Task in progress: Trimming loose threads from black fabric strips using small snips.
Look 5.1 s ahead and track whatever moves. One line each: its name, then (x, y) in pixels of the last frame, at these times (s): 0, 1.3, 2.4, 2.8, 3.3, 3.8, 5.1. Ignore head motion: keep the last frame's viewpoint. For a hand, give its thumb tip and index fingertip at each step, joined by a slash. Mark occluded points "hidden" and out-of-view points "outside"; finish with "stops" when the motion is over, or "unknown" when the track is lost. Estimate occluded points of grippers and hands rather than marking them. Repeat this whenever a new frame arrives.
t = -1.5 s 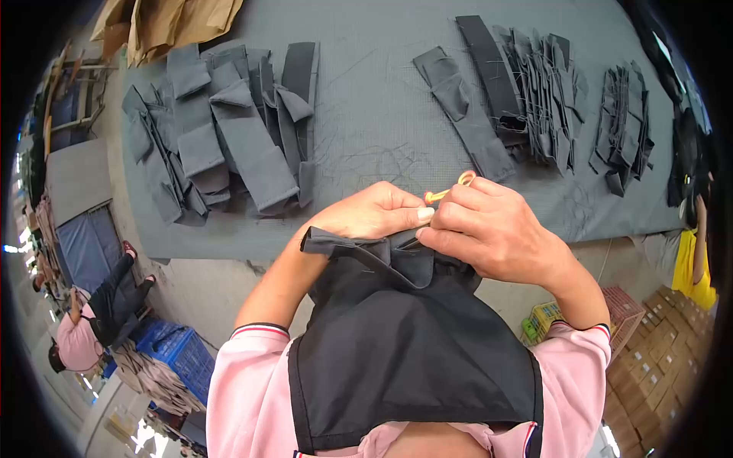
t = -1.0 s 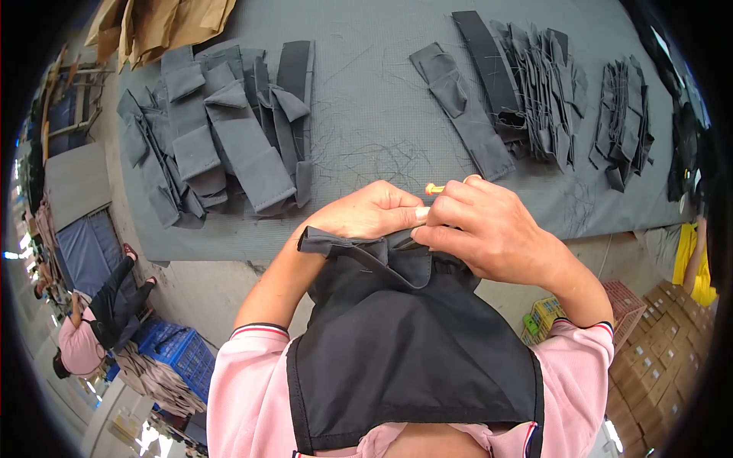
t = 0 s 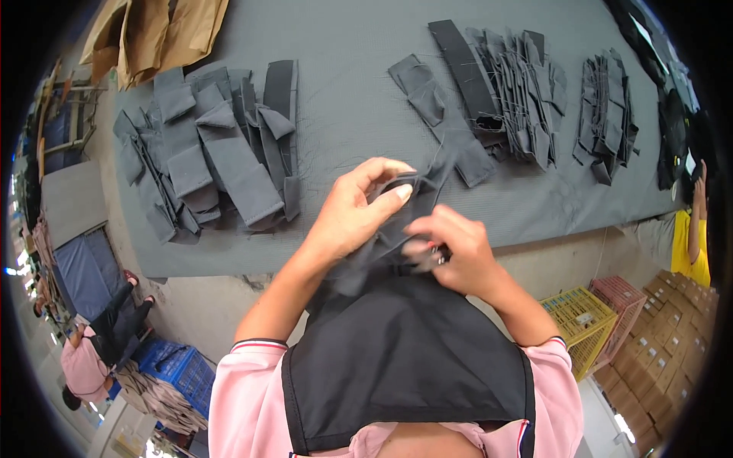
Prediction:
black fabric strip: (395, 218) (382, 154) (362, 127) (354, 119) (352, 117) (361, 128) (374, 154)
small thread snips: (433, 255) (418, 209) (425, 200) (422, 214) (429, 204) (399, 186) (434, 186)
left hand: (407, 188)/(411, 178) (390, 204)/(376, 167) (353, 140)/(389, 138) (343, 137)/(378, 123) (347, 145)/(377, 130) (340, 154)/(390, 148) (354, 157)/(379, 151)
right hand: (417, 249)/(414, 230) (426, 221)/(426, 199) (395, 201)/(403, 191) (413, 221)/(424, 197) (420, 205)/(431, 187) (399, 193)/(403, 178) (422, 191)/(432, 175)

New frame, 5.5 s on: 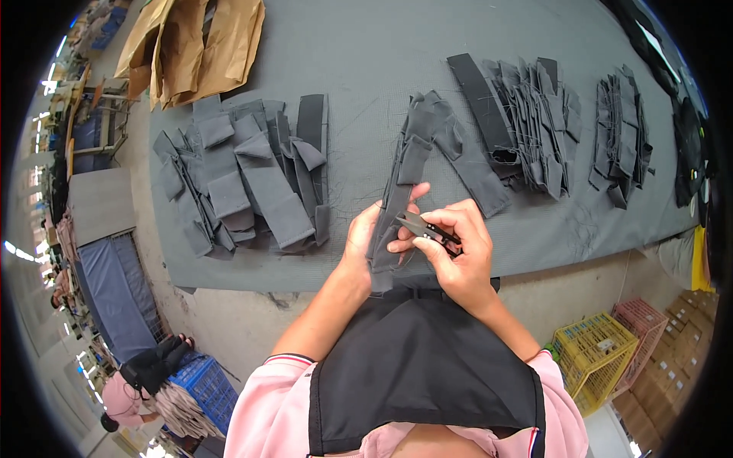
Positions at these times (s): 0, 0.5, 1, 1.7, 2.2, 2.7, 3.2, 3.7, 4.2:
black fabric strip: (400, 185) (400, 183) (406, 191) (415, 195) (422, 182) (408, 198) (407, 205) (410, 209) (414, 217)
small thread snips: (429, 231) (425, 236) (427, 224) (414, 229) (425, 217) (441, 232) (460, 208) (461, 213) (446, 209)
left hand: (389, 199)/(422, 188) (373, 188)/(393, 175) (401, 209)/(435, 195) (400, 211)/(434, 201) (394, 202)/(423, 209) (409, 200)/(418, 185) (410, 210)/(416, 201) (417, 217)/(422, 203) (420, 229)/(426, 210)
right hand: (422, 233)/(428, 217) (424, 243)/(432, 227) (420, 230)/(430, 212) (414, 234)/(419, 216) (419, 222)/(425, 205) (419, 245)/(425, 232) (454, 211)/(462, 195) (452, 213)/(462, 197) (443, 210)/(450, 195)

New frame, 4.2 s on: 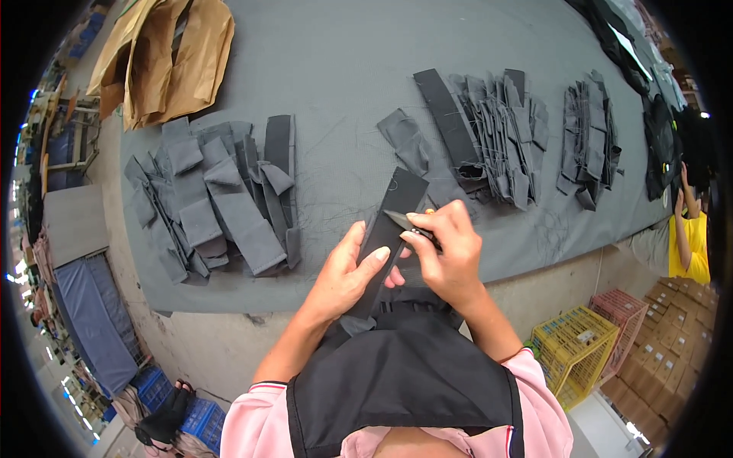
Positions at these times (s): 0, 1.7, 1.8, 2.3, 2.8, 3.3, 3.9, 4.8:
black fabric strip: (383, 238) (386, 273) (412, 237) (396, 248) (398, 247) (390, 225) (394, 218) (393, 215)
small thread snips: (413, 229) (459, 229) (460, 226) (450, 235) (476, 214) (460, 245) (468, 236) (462, 239)
left hand: (388, 249)/(394, 230) (407, 246)/(417, 220) (409, 248)/(416, 221) (408, 264)/(414, 234) (409, 268)/(418, 233) (401, 250)/(416, 219) stops
right hand: (410, 230)/(417, 216) (460, 228)/(463, 213) (460, 228)/(462, 213) (446, 244)/(437, 230) (451, 228)/(451, 228) (449, 246)/(465, 229) stops

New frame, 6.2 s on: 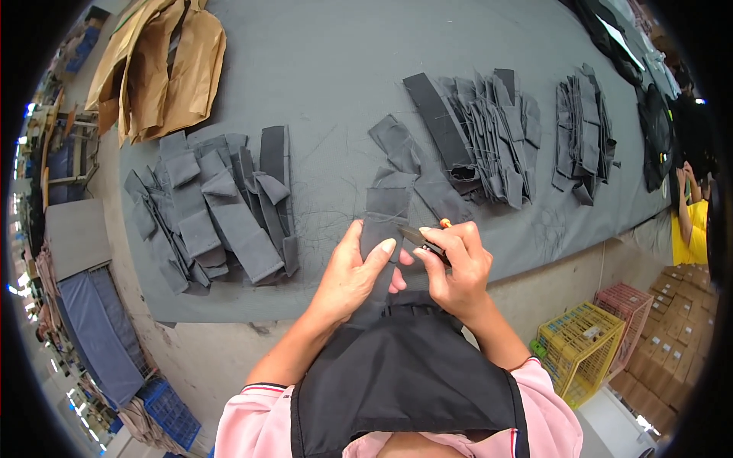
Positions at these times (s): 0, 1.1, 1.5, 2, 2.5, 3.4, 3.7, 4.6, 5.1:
black fabric strip: (384, 229) (392, 238) (394, 240) (382, 257) (374, 248) (377, 245) (382, 252) (389, 254) (391, 250)
small thread snips: (426, 243) (413, 236) (429, 253) (400, 258) (415, 263) (420, 254) (409, 252) (406, 258) (421, 246)
left hand: (394, 240)/(390, 229) (396, 253)/(399, 234) (395, 256)/(393, 240) (389, 259)/(383, 243) (369, 242)/(374, 229) (377, 246)/(382, 232) (378, 255)/(378, 234) (388, 266)/(390, 243) (387, 261)/(390, 240)
right hand: (422, 245)/(428, 229) (414, 243)/(421, 231) (400, 251)/(412, 247) (399, 242)/(389, 226) (413, 267)/(421, 248) (412, 260)/(417, 245) (406, 257)/(406, 242) (412, 267)/(410, 248) (412, 260)/(412, 240)

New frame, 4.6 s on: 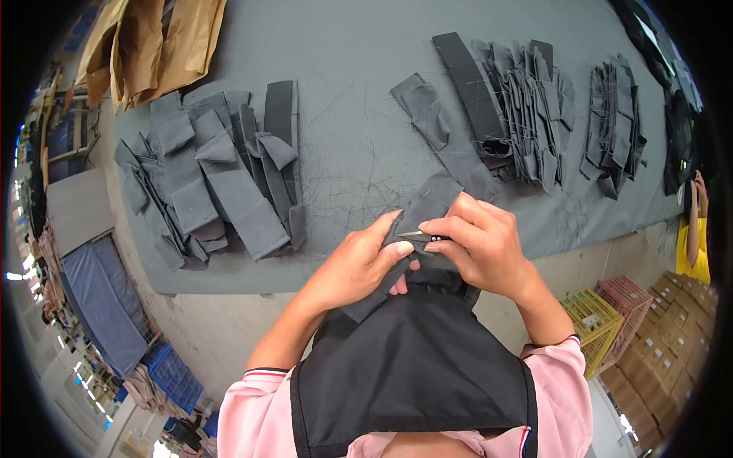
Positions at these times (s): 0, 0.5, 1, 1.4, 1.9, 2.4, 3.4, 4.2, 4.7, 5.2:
black fabric strip: (409, 230) (411, 225) (408, 222) (405, 226) (398, 223) (398, 218) (396, 207) (393, 209) (404, 212) (405, 217)
small thread snips: (428, 237) (446, 226) (481, 212) (446, 234) (418, 259) (422, 256) (452, 222) (437, 210) (432, 210) (427, 212)
left hand: (408, 244)/(409, 217) (407, 238)/(409, 214) (403, 231)/(402, 206) (398, 216)/(408, 192) (385, 216)/(392, 190) (403, 232)/(385, 190) (398, 239)/(393, 188) (399, 238)/(401, 208) (407, 244)/(398, 193) (407, 248)/(403, 198)
right hand: (434, 247)/(435, 227) (435, 241)/(437, 218) (442, 231)/(448, 230) (422, 236)/(426, 217) (411, 244)/(411, 226) (416, 239)/(408, 225) (445, 225)/(454, 203) (442, 219)/(447, 201) (429, 213)/(437, 193) (428, 218)/(431, 197)

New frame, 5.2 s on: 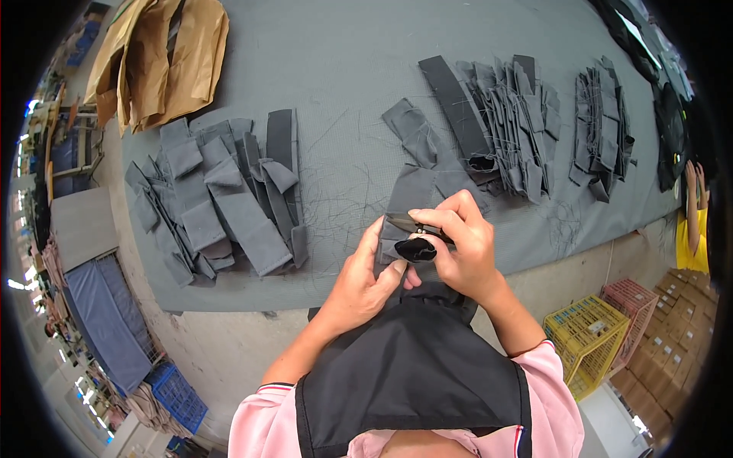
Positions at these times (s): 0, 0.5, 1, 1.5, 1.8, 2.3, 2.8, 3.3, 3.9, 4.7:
black fabric strip: (399, 232) (399, 231) (350, 199) (354, 199) (358, 198) (357, 195) (358, 196) (360, 195) (359, 195) (372, 197)
small thread snips: (418, 227) (424, 227) (421, 273) (409, 273) (404, 273) (413, 274) (412, 274) (415, 271) (412, 276) (391, 276)
left hand: (401, 262)/(396, 215) (402, 263)/(396, 213) (338, 172)/(354, 169) (346, 170)/(350, 163) (351, 170)/(354, 162) (349, 165)/(352, 158) (348, 164)/(354, 160) (348, 162)/(359, 160) (349, 165)/(354, 156) (365, 168)/(369, 161)
right hand: (419, 233)/(421, 212) (416, 230)/(421, 212) (416, 274)/(419, 258) (414, 280)/(416, 266) (409, 277)/(410, 265) (412, 276)/(414, 263) (413, 279)/(418, 264) (415, 276)/(419, 263) (412, 280)/(416, 266) (403, 286)/(402, 270)

